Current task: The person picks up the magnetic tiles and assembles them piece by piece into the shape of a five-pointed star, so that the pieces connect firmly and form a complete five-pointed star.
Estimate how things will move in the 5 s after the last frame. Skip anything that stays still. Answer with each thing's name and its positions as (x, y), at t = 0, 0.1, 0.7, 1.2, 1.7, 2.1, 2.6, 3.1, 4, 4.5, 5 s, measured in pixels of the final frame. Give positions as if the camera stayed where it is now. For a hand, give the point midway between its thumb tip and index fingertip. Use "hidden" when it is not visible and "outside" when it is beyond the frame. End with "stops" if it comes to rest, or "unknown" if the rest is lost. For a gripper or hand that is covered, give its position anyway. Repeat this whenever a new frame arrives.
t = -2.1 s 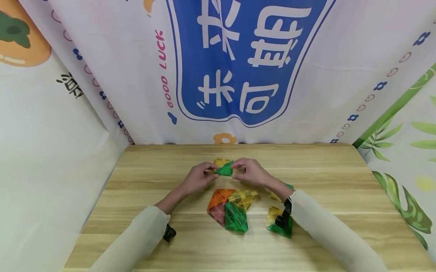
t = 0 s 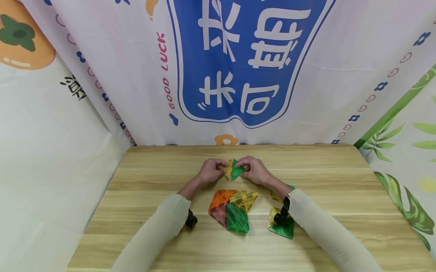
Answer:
multicolored magnetic tile assembly: (231, 209) (231, 209) (231, 209) (231, 209) (231, 209) (231, 209) (231, 211) (230, 208) (224, 198) (226, 202) (221, 197)
yellow-green magnetic tile pair: (233, 169) (233, 170) (233, 172) (229, 181) (227, 185) (228, 187) (228, 189) (233, 185) (240, 185) (243, 185) (239, 184)
left hand: (221, 169) (222, 169) (222, 170) (217, 180) (215, 184) (216, 191) (218, 200) (217, 195) (217, 177) (242, 184) (261, 197)
right hand: (231, 171) (231, 171) (231, 170) (228, 178) (227, 182) (226, 183) (223, 185) (229, 182) (241, 183) (264, 192) (276, 210)

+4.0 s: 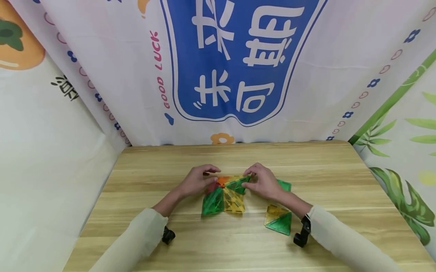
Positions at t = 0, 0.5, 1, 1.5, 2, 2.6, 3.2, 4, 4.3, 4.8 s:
yellow-green magnetic tile pair: (278, 219) (278, 219) (278, 219) (278, 220) (278, 220) (278, 218) (276, 216) (272, 207) (264, 193) (241, 175)
left hand: (214, 176) (239, 182) (258, 195) (267, 206) (268, 211) (267, 209) (264, 207) (261, 199) (251, 189) (229, 173)
right hand: (237, 181) (261, 190) (273, 207) (277, 218) (276, 222) (278, 219) (277, 217) (275, 204) (266, 190) (243, 172)

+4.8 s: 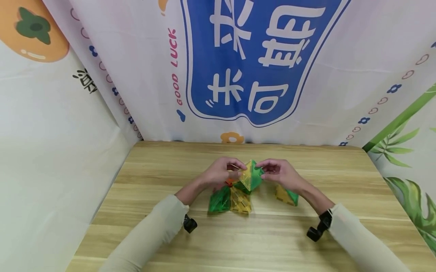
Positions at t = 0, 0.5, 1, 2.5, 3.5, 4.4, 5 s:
multicolored magnetic tile assembly: (228, 196) (228, 196) (228, 196) (230, 196) (222, 190) (219, 188) (219, 188)
yellow-green magnetic tile pair: (244, 187) (244, 187) (244, 187) (244, 187) (241, 198) (242, 202) (242, 202)
yellow-green magnetic tile pair: (251, 175) (235, 168) (230, 168) (231, 172) (245, 179) stops
left hand: (238, 172) (223, 165) (216, 166) (220, 193) (215, 178) (264, 186) (273, 188)
right hand: (252, 172) (236, 164) (230, 165) (226, 170) (245, 174) (282, 188) (282, 192)

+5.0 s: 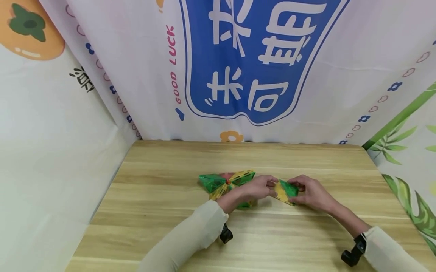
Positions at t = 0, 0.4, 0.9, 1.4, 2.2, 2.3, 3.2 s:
yellow-green magnetic tile pair: (286, 191) (284, 192) (284, 194) (282, 193) (249, 172) (244, 169) (228, 165)
left hand: (273, 187) (272, 185) (272, 187) (271, 185) (237, 165) (232, 163) (215, 161)
right hand: (282, 191) (279, 193) (278, 197) (278, 192) (249, 170) (243, 168) (226, 164)

